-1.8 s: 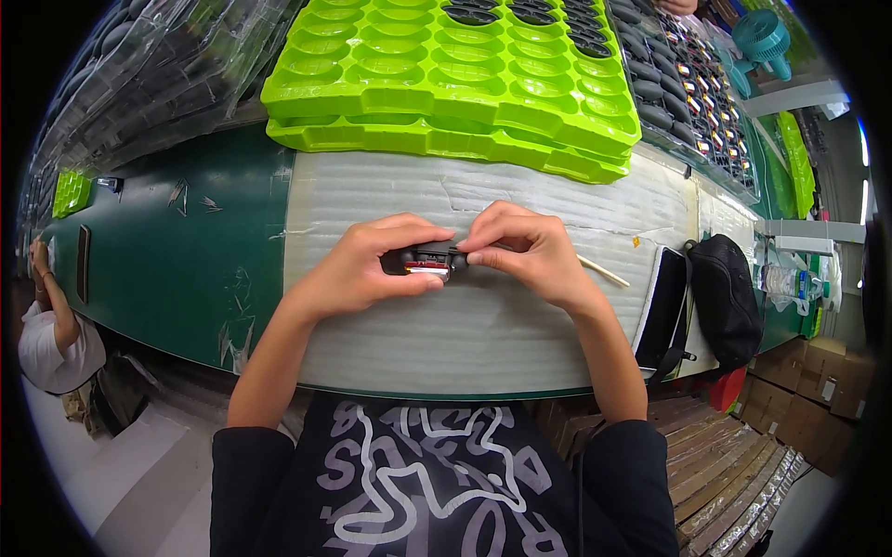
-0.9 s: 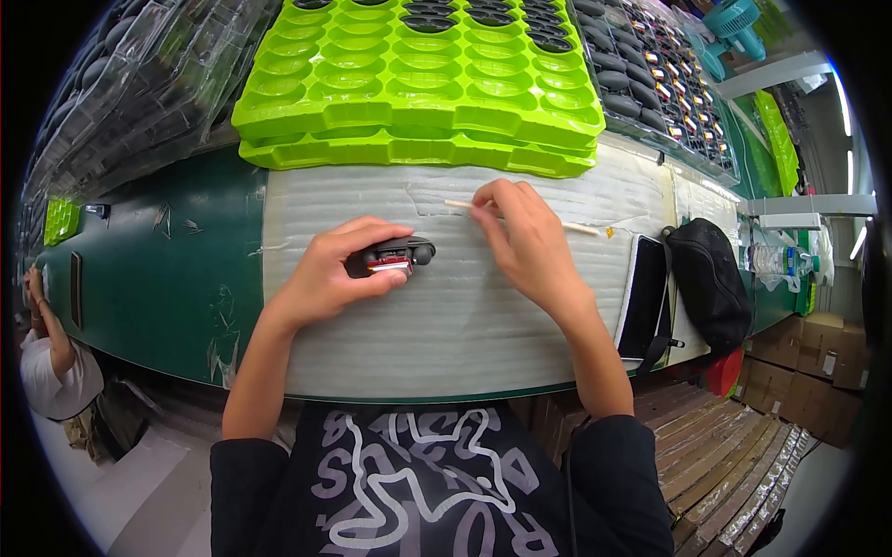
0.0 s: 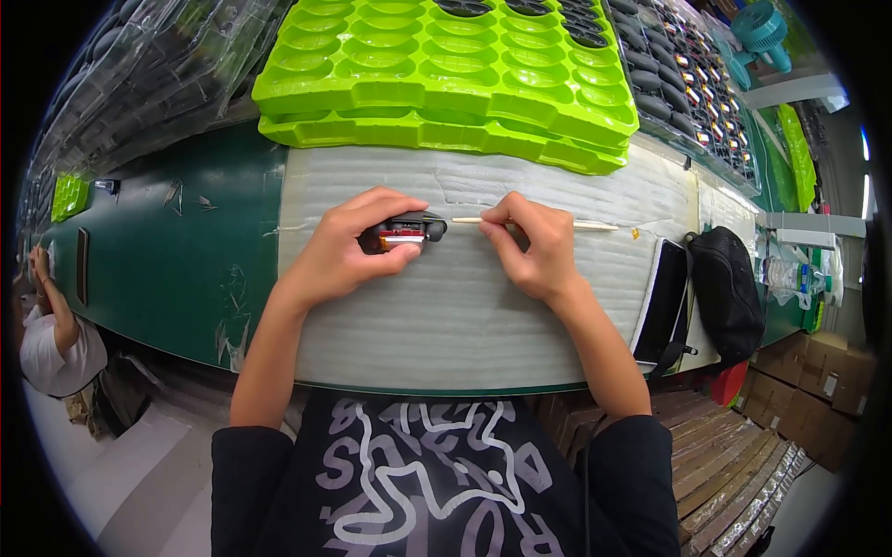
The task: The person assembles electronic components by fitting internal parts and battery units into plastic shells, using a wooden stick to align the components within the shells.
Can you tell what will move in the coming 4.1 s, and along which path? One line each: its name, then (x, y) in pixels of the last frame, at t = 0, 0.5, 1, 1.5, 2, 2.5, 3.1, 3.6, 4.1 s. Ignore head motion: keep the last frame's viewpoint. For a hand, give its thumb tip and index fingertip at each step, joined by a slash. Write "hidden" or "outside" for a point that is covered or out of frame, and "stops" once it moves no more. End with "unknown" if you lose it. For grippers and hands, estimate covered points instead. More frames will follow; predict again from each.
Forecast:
black earbud case assembly with battery: (404, 231) (414, 241) (416, 245) (410, 232) (404, 219) (408, 213) (430, 240) (682, 50) (644, 31)
wooden stick: (535, 223) (525, 233) (528, 237) (522, 239) (546, 217) stops
left hand: (407, 253)/(422, 210) (424, 271)/(435, 218) (426, 272)/(435, 218) unknown
right hand: (488, 224)/(499, 226) (474, 234)/(480, 235) (472, 236)/(481, 242) (472, 241)/(483, 245) (487, 206)/(495, 209) (464, 222)/(468, 192) (450, 261)/(449, 212) (680, 66)/(689, 46) (653, 40)/(647, 24)

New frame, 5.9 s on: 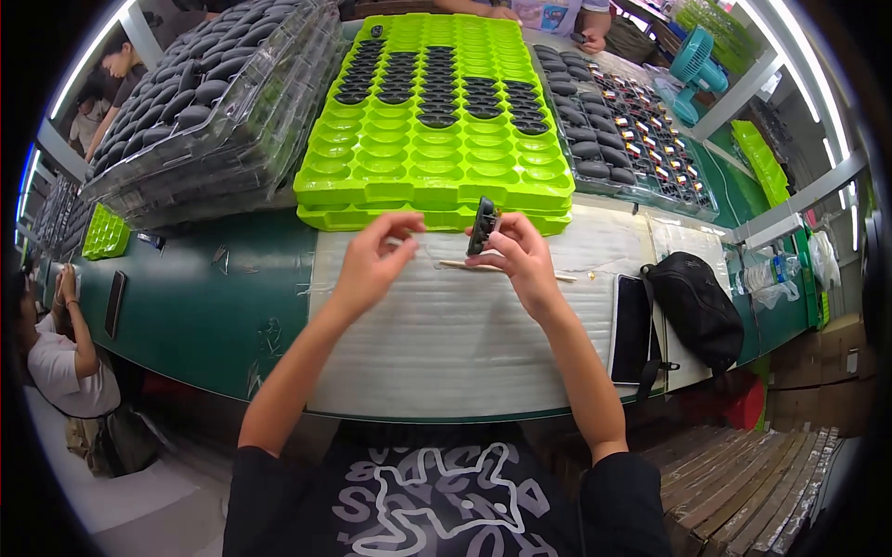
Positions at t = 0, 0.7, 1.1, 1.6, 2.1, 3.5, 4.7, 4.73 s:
black inner module with battery: (482, 227) (477, 237) (481, 235) (482, 253) (479, 249) (458, 266) (452, 270) (452, 271)
black oval case lid: (436, 121) (432, 120) (419, 147) (418, 247) (439, 272) stops
left hand: (413, 242)/(419, 218) (423, 126)/(424, 120) (410, 157)/(402, 144) (412, 260)/(410, 225) (431, 284)/(430, 242) (435, 279)/(434, 241) stops
right hand: (494, 234)/(488, 226) (481, 247)/(473, 229) (484, 247)/(478, 231) (494, 262)/(480, 237) (486, 261)/(483, 227) (463, 280)/(468, 245) (455, 286)/(459, 254) (455, 287)/(459, 253)

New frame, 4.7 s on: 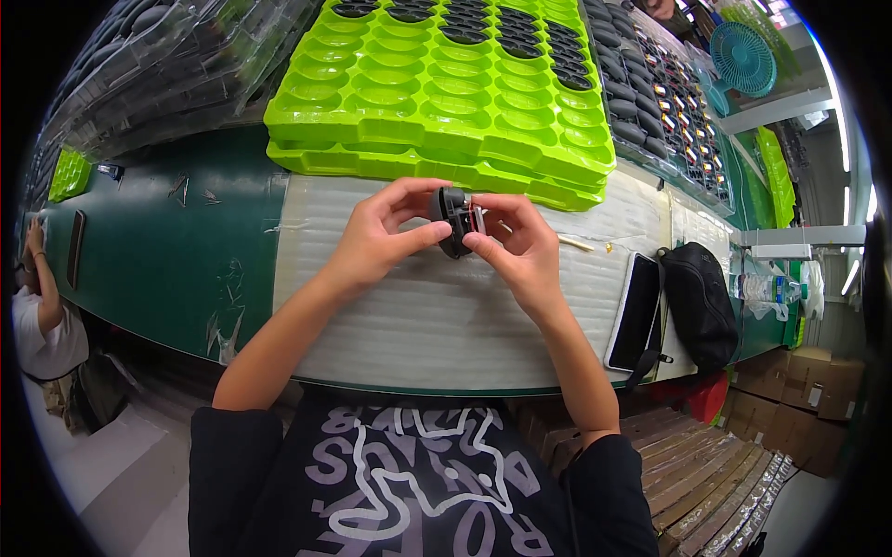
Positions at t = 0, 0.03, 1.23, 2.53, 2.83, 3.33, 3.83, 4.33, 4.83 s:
black inner module with battery: (464, 220) (464, 220) (433, 216) hidden (418, 260) (412, 274) (402, 283) stops
black oval case lid: (445, 223) (445, 223) (421, 207) hidden hidden (407, 264) (404, 271) stops
thin metal hinge pin: hidden hidden hidden hidden hidden (449, 246) (434, 266) (429, 264) (422, 271)
left hand: (447, 233)/(448, 186) (447, 233)/(448, 185) (437, 229)/(431, 193) (449, 278)/(448, 241) (437, 280)/(436, 253) (414, 296)/(425, 257) (402, 300)/(417, 263) stops
right hand: (466, 240)/(475, 200) (465, 241)/(475, 200) (430, 253)/(442, 207) (223, 162)/(225, 147) (246, 184)/(239, 174) (458, 248)/(454, 237) (454, 270)/(451, 259) (444, 267)/(456, 268) (440, 276)/(447, 267)

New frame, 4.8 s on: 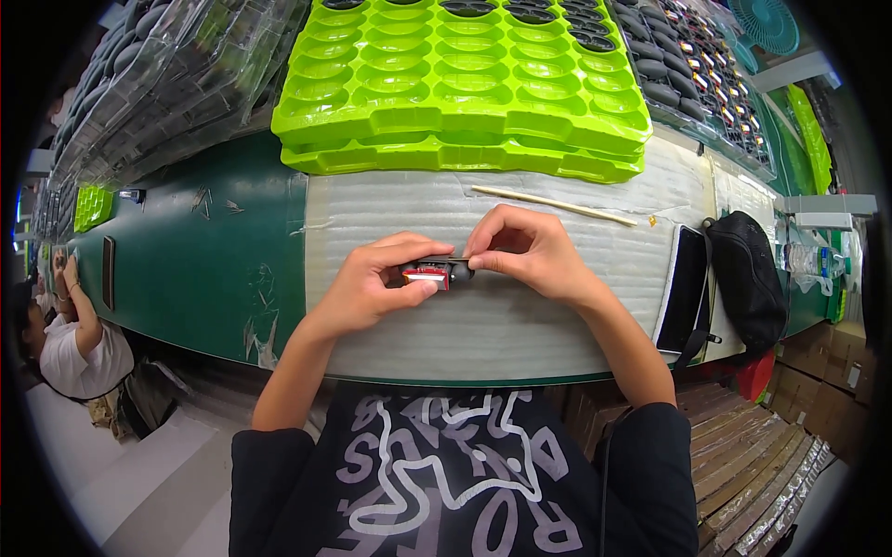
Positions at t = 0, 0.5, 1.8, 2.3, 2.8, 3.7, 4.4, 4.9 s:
wooden stick: (556, 203) (554, 203) (525, 232) (522, 242) (516, 250) (513, 249) (532, 227) (526, 226)
black inner module with battery: (432, 274) hidden (401, 253) (400, 266) (408, 274) (410, 277) (404, 255) (411, 257)
black oval case lid: (432, 262) hidden (402, 240) (403, 249) (408, 258) (407, 261) (400, 239) (407, 240)
thin metal hinge pin: (454, 259) hidden (427, 235) hidden hidden hidden hidden hidden
right hand: (475, 263)/(481, 253) (503, 219)/(508, 198) (502, 235)/(505, 236) (499, 245)/(497, 245) (491, 254)/(487, 256) (488, 257)/(490, 257) (493, 230)/(496, 227) (480, 233)/(475, 208)

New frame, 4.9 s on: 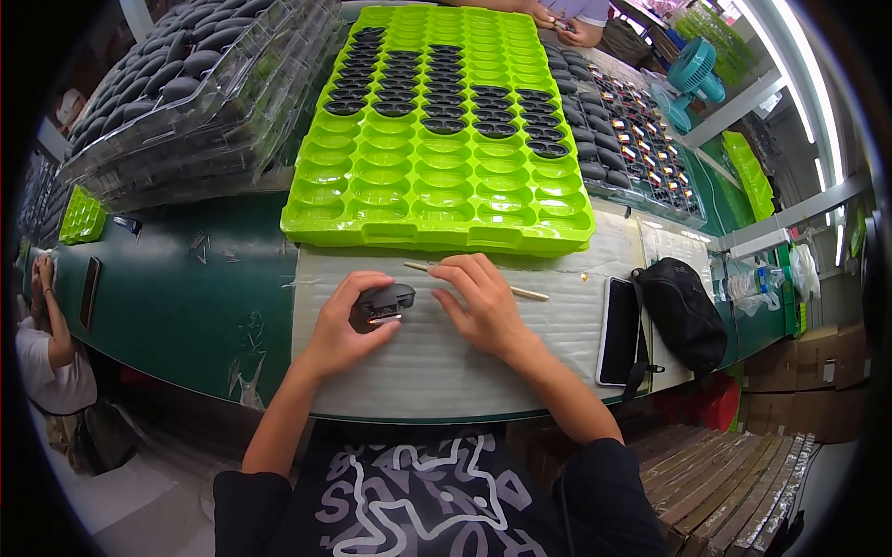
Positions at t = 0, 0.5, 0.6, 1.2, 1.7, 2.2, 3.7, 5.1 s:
black inner module with battery: (385, 311) (399, 314) (398, 316) (388, 305) (383, 311) (384, 314) (379, 323) (634, 156)
black oval case lid: (382, 297) (398, 299) (398, 300) (389, 290) (385, 298) (386, 302) (382, 312) (644, 156)
left hand: (395, 326)/(390, 282) (405, 332)/(401, 280) (404, 332)/(402, 283) (396, 319)/(396, 277) (388, 323)/(396, 286) (389, 328)/(401, 290) (367, 283)/(377, 291) (381, 307)/(391, 302)
right hand: (441, 293)/(437, 271) (428, 318)/(422, 288) (427, 319)/(422, 290) (447, 287)/(446, 270) (446, 299)/(443, 295) (451, 303)/(450, 302) (418, 325)/(401, 306) (633, 168)/(648, 155)

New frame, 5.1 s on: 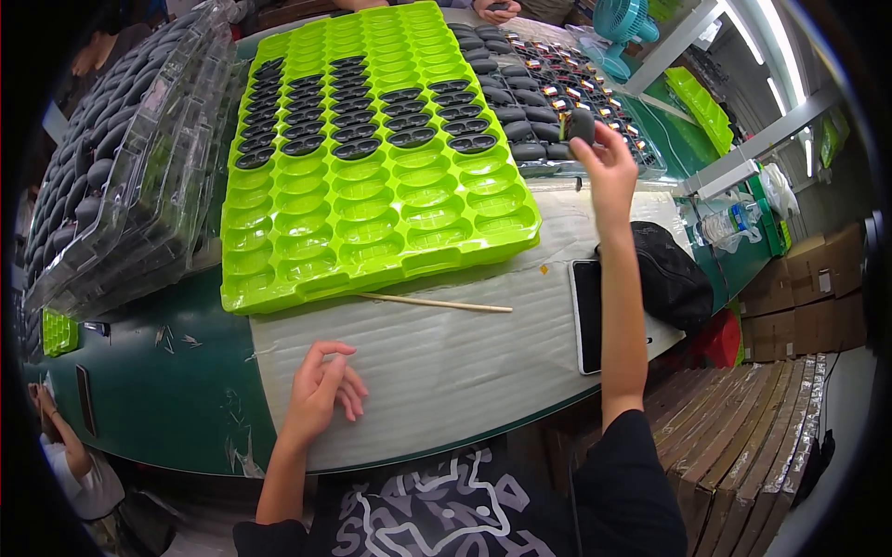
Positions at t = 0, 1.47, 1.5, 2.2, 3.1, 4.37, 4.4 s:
black inner module with battery: hidden (589, 124) (591, 124) (371, 350) stops
black oval case lid: (472, 143) (472, 143) (472, 143) (472, 143) (480, 138) (412, 251) (396, 282)
left hand: (341, 360)/(350, 350) (339, 358)/(351, 342) (338, 358)/(350, 342) (377, 378)/(368, 332) (356, 370)/(350, 351) (373, 376)/(367, 340) (371, 376)/(364, 339)
right hand: (573, 142)/(587, 122) (589, 136)/(585, 121) (588, 134)/(586, 119) (381, 364)/(376, 339) (490, 148)/(483, 142) (437, 253)/(428, 240) (422, 291)/(411, 282)

